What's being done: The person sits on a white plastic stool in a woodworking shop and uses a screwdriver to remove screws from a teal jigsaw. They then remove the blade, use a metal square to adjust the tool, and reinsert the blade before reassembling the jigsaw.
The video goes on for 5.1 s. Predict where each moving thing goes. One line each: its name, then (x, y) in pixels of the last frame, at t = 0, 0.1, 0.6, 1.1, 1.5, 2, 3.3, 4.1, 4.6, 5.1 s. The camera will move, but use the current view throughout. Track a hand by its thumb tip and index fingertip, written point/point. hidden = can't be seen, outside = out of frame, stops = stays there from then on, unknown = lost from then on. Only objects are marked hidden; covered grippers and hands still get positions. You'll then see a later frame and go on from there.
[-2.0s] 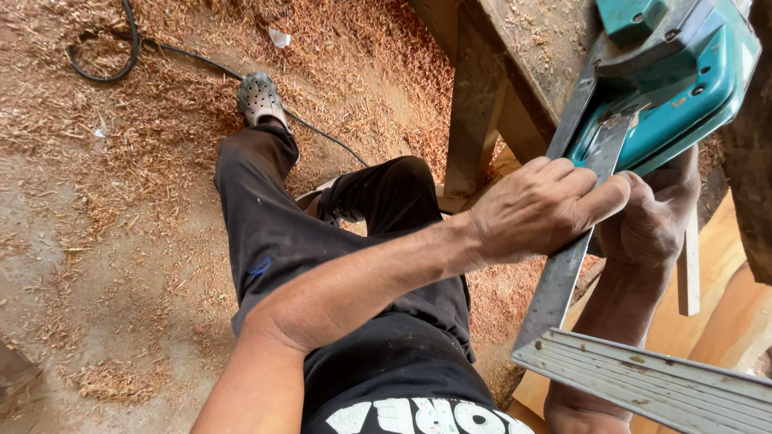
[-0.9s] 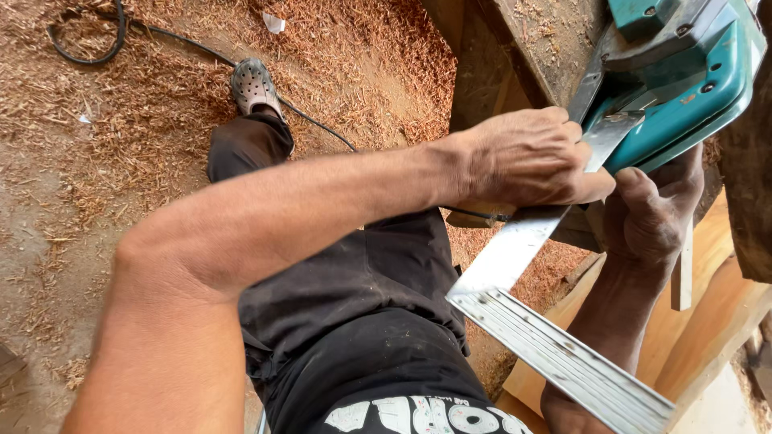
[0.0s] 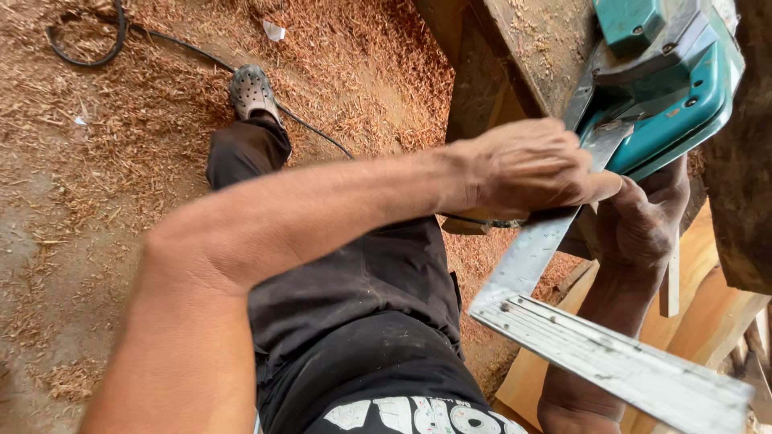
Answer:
metal try square: (516, 271) (545, 279) (535, 277) (387, 215) (309, 290) (294, 270) (321, 292) (384, 280) (423, 276) (446, 259)
teal power tool body: (657, 70) (660, 71) (659, 75) (659, 76) (657, 81) (659, 85) (590, 143) (596, 140) (609, 143) (598, 105)
left hand: (586, 175)/(581, 172) (605, 188)/(604, 182) (602, 175)/(590, 172) (511, 166)/(521, 147) (384, 224)/(380, 205) (354, 221)/(354, 206) (397, 246)/(398, 229) (468, 216)/(464, 192) (496, 216)/(497, 188) (500, 187)/(468, 143)
right hand: (624, 185)/(649, 131) (628, 185)/(652, 133) (631, 188)/(651, 127) (618, 183)/(649, 132) (605, 199)/(639, 153) (605, 206)/(644, 157) (562, 199)/(628, 149) (558, 202)/(636, 149) (545, 190)/(630, 145) (502, 142)/(568, 142)

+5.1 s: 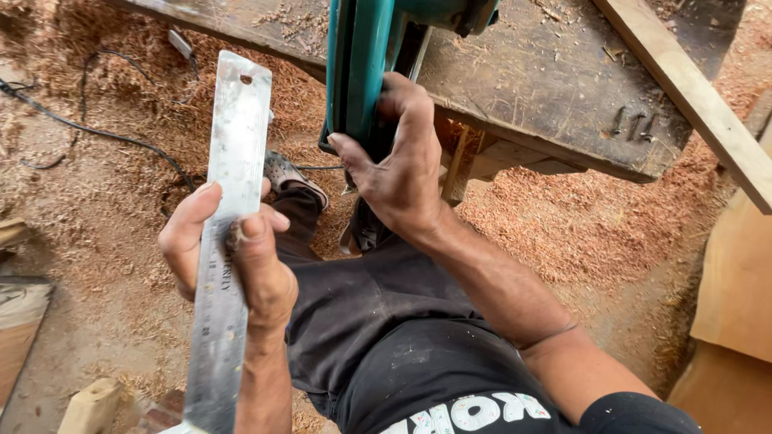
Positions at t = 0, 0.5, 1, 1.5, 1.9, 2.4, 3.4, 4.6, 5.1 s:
metal try square: (220, 319) (149, 234) (337, 313) (325, 250) (337, 218) (435, 117) (323, 232) (325, 250) (322, 251)
teal power tool body: (392, 30) (386, 27) (384, 24) (387, 19) (381, 31) outside (372, 38) (370, 45) (368, 52)
left hand: (252, 223)/(216, 200) (244, 133)/(221, 101) (374, 174)/(360, 146) (378, 113)/(374, 80) (400, 94)/(396, 67) (402, 62)/(401, 40) (404, 88)/(404, 76) (393, 91)/(389, 77) (388, 98)/(389, 77)
right hand: (335, 136)/(386, 93) (327, 147)/(368, 147) (325, 141)/(350, 132) (337, 137)/(351, 110) (335, 137)/(348, 107) (345, 135)/(360, 113) (333, 141)/(355, 120) (322, 147)/(346, 113) (319, 150)/(345, 116)

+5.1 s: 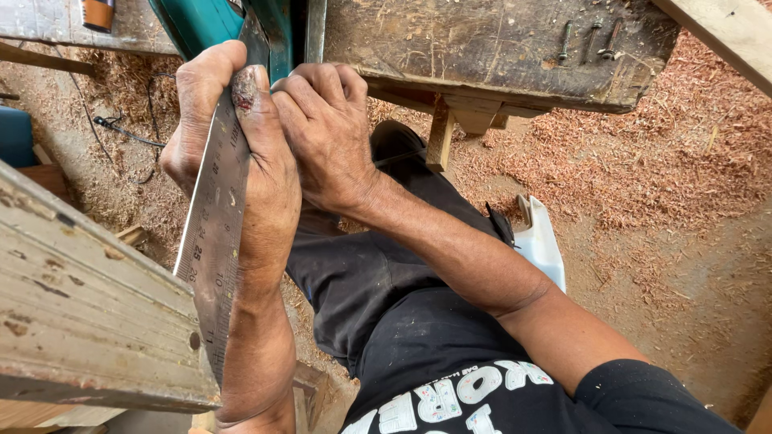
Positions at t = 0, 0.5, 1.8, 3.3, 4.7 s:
metal try square: (211, 247) (222, 239) (472, 129) (13, 164) (196, 262)
teal power tool body: (275, 24) (278, 23) (250, 33) outside outside
left hand: (250, 80)/(241, 59) (250, 84)/(244, 64) (322, 28)/(306, 23) (52, 85)/(38, 8) (282, 127)/(247, 98)
right hand: (260, 139)/(270, 99) (260, 148)/(269, 100) (270, 133)/(275, 87) (276, 100)/(290, 35) (363, 120)/(381, 62)

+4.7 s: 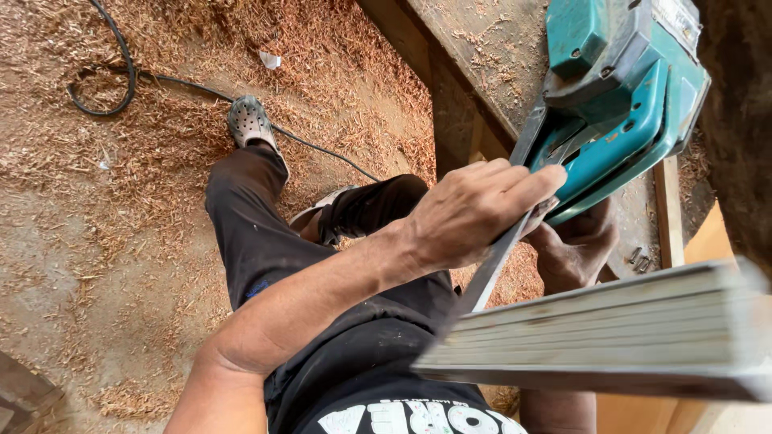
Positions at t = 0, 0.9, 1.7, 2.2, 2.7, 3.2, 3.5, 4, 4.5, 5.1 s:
metal try square: (480, 289) (465, 165) (500, 42) (397, 66) (486, 97) (486, 97) (486, 97) (486, 97) (486, 97) (462, 115)
teal power tool body: (615, 90) (617, 84) (606, 89) (604, 102) (620, 106) (619, 121) (612, 118) (599, 129) (601, 130) (591, 132)
teal handle cover: (621, 147) (621, 147) (621, 147) (621, 147) (608, 131) (599, 128) (601, 126) (583, 155) (583, 157) (608, 187)
left hand: (543, 209)/(552, 178) (566, 156)/(566, 141) outside (523, 31)/(500, 23) (597, 184)/(574, 135) (581, 157)/(580, 113) (574, 160)/(580, 106) (534, 169)/(539, 132) (534, 201)/(543, 151) (421, 83)/(407, 53)
right hand: (531, 221)/(560, 196) (535, 214)/(576, 162) (509, 200)/(551, 158) (499, 199)/(544, 158) (499, 191)/(540, 163) (496, 190)/(536, 170) (496, 188)/(537, 166) (488, 198)/(543, 167) (513, 214)/(553, 175) (544, 244)/(578, 192)

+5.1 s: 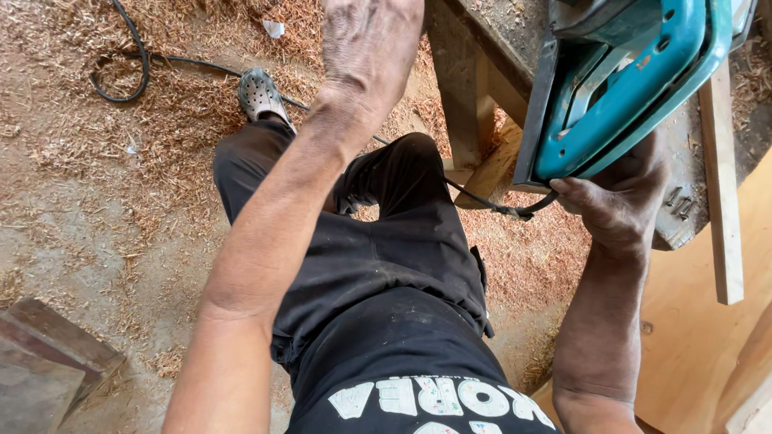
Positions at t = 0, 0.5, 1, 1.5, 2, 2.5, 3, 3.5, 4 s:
metal try square: (433, 14) (413, 38) (652, 276) (718, 232) (749, 187) (755, 143) hidden hidden hidden
orange-handled screwdriver: hidden hidden hidden hidden hidden hidden (339, 76) (318, 164) (428, 123)
left hand: (423, 21)/outside (433, 68)/(421, 32) (518, 213)/(507, 198) (513, 212)/(501, 153) unknown
right hand: (562, 184)/(603, 121) (554, 183)/(614, 116) (637, 230)/(724, 193) (770, 284)/outside (765, 246)/outside (765, 179)/outside (768, 129)/outside (692, 57)/(758, 5) (669, 61)/(732, 10)

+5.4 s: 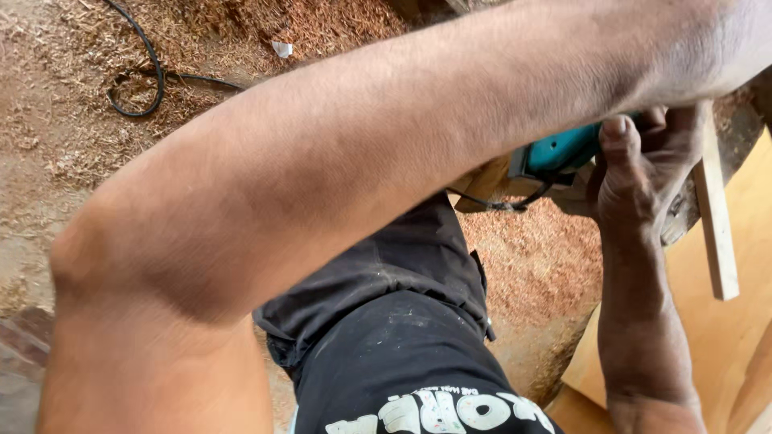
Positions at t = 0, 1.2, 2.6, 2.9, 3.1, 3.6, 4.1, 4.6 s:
teal power tool body: (543, 159) (622, 43) (630, 79) (639, 81) (643, 82) (639, 88) (634, 88) (640, 74)
teal handle cover: (567, 145) (598, 72) hidden hidden hidden hidden hidden hidden
orange-handled screwdriver: hidden (553, 100) hidden (448, 26) (440, 111) (350, 214) (390, 209) (388, 220)
left hand: (594, 99)/(581, 86) (585, 131)/(575, 74) unknown
right hand: (613, 120)/(647, 83) (583, 140)/(598, 71) (657, 145)/(643, 119) (676, 156)/(658, 123) (665, 160)/(659, 128) (677, 157)/(665, 123) (657, 145)/(658, 112) (710, 140)/(682, 108)

